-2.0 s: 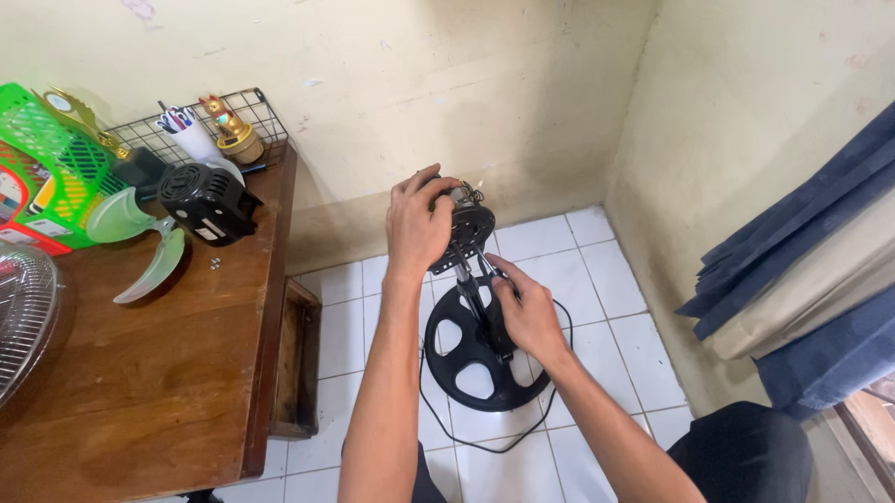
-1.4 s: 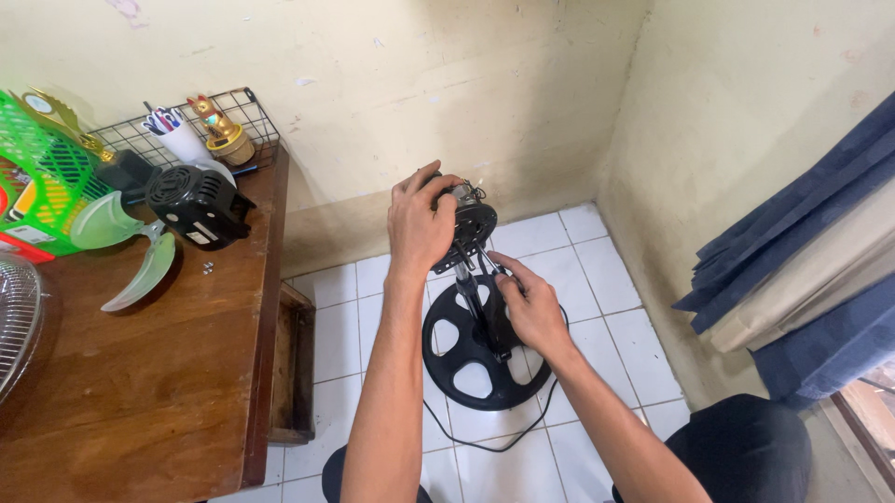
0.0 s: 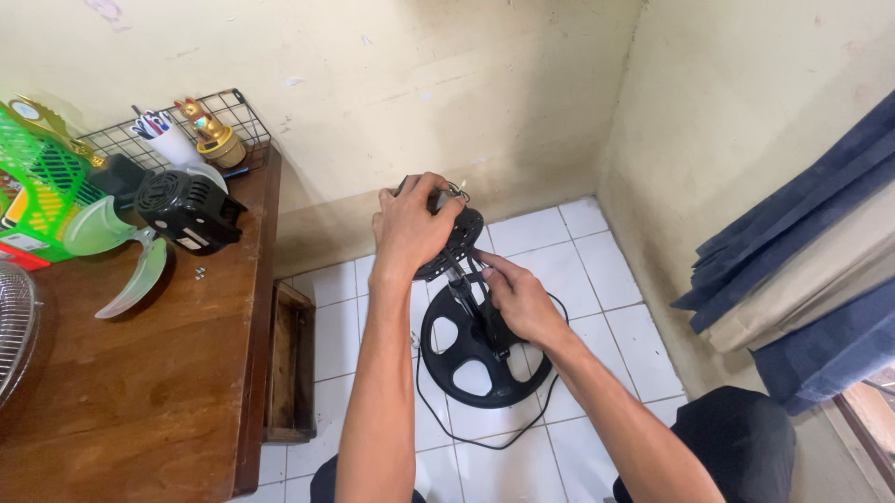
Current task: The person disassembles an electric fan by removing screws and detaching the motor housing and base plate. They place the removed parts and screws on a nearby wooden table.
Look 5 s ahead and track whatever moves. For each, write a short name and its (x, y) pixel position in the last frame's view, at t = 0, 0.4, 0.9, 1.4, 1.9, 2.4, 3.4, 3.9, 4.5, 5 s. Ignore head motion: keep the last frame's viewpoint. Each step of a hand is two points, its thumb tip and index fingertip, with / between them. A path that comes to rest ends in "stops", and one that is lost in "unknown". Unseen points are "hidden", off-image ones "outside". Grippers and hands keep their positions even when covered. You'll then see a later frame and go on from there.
right hand: (485, 270)/(475, 254) (482, 277)/(478, 259) (480, 274)/(495, 264) (485, 278)/(489, 258) (493, 265)/(504, 277) (485, 264)/(505, 255) (490, 271)/(499, 265) (484, 266)/(502, 274) (487, 272)/(496, 257) (491, 271)/(499, 276)

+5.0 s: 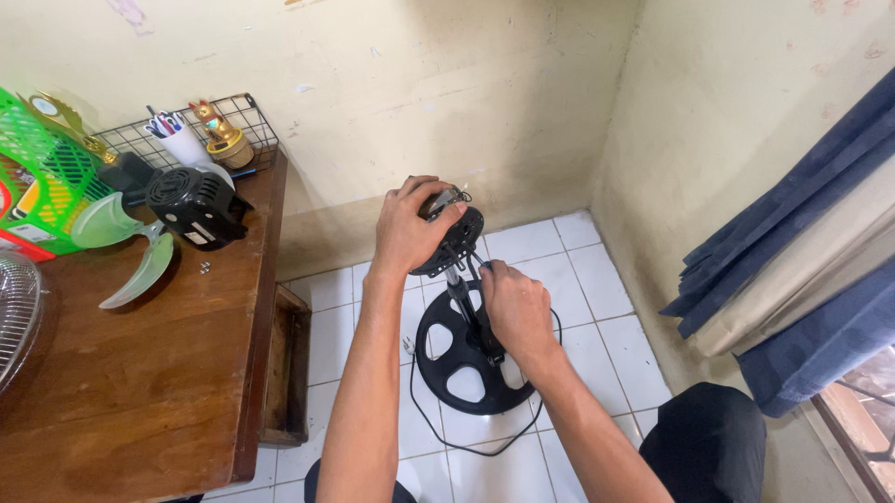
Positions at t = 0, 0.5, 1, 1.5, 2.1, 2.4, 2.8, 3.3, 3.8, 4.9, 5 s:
right hand: (484, 271)/(492, 276) (483, 267)/(494, 278) (482, 271)/(490, 262) (486, 268)/(492, 275) (485, 268)/(494, 277) (480, 277)/(490, 269) (483, 270)/(493, 279) (480, 282)/(485, 263) (484, 275)/(494, 272) (484, 268)/(496, 257) (489, 268)/(496, 275)

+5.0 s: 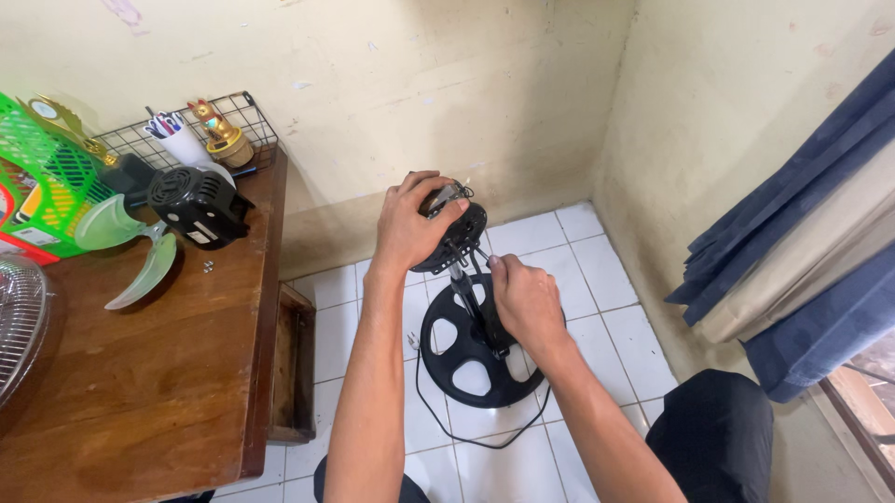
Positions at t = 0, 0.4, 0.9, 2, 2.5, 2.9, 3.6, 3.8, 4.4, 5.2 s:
right hand: (493, 261)/(499, 269) (488, 273)/(492, 258) (488, 267)/(497, 263) (494, 260)/(498, 262) (489, 262)/(498, 255) (488, 264)/(492, 254) (491, 267)/(500, 261) (487, 272)/(497, 257) (490, 268)/(488, 255) (486, 270)/(488, 258)

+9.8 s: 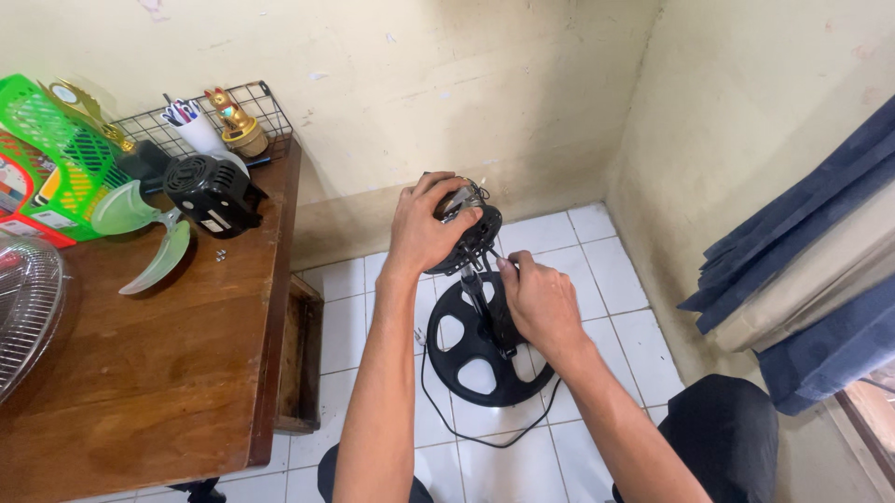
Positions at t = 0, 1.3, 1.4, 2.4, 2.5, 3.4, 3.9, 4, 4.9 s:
right hand: (503, 262)/(512, 264) (494, 267)/(512, 263) (500, 265)/(513, 269) (501, 280)/(508, 260) (505, 282)/(503, 260) (497, 273)/(506, 261) stops

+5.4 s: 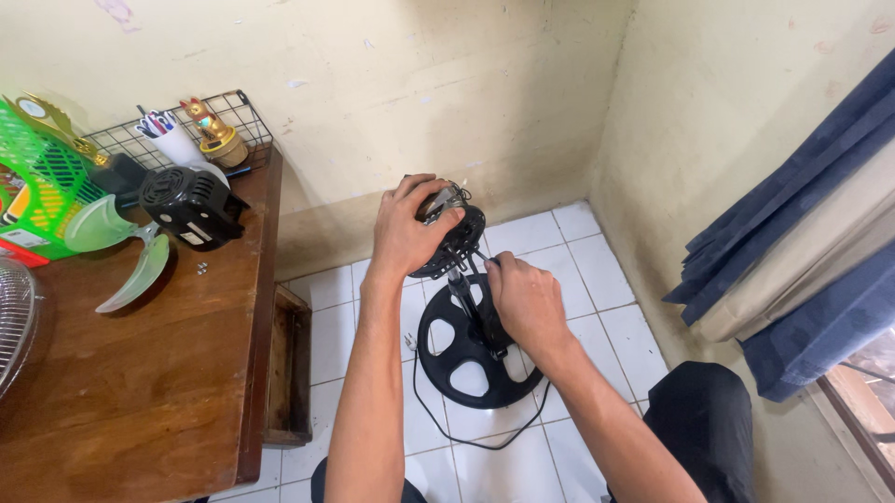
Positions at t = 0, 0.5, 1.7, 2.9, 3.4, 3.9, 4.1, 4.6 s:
black perforated motor plate: (456, 242) (456, 242) (456, 242) (456, 242) (456, 242) (452, 247) (455, 248) (453, 262)
left hand: (459, 215)/(446, 188) (459, 215)/(446, 189) (457, 215)/(445, 188) (456, 217)/(444, 190) (457, 219)/(446, 191) (457, 218)/(446, 190) (456, 214)/(444, 185) (446, 238)/(441, 177)
right hand: (488, 263)/(500, 271) (486, 276)/(488, 260) (487, 271)/(487, 257) (482, 273)/(478, 244) (479, 280)/(477, 243) (479, 273)/(475, 242) stops

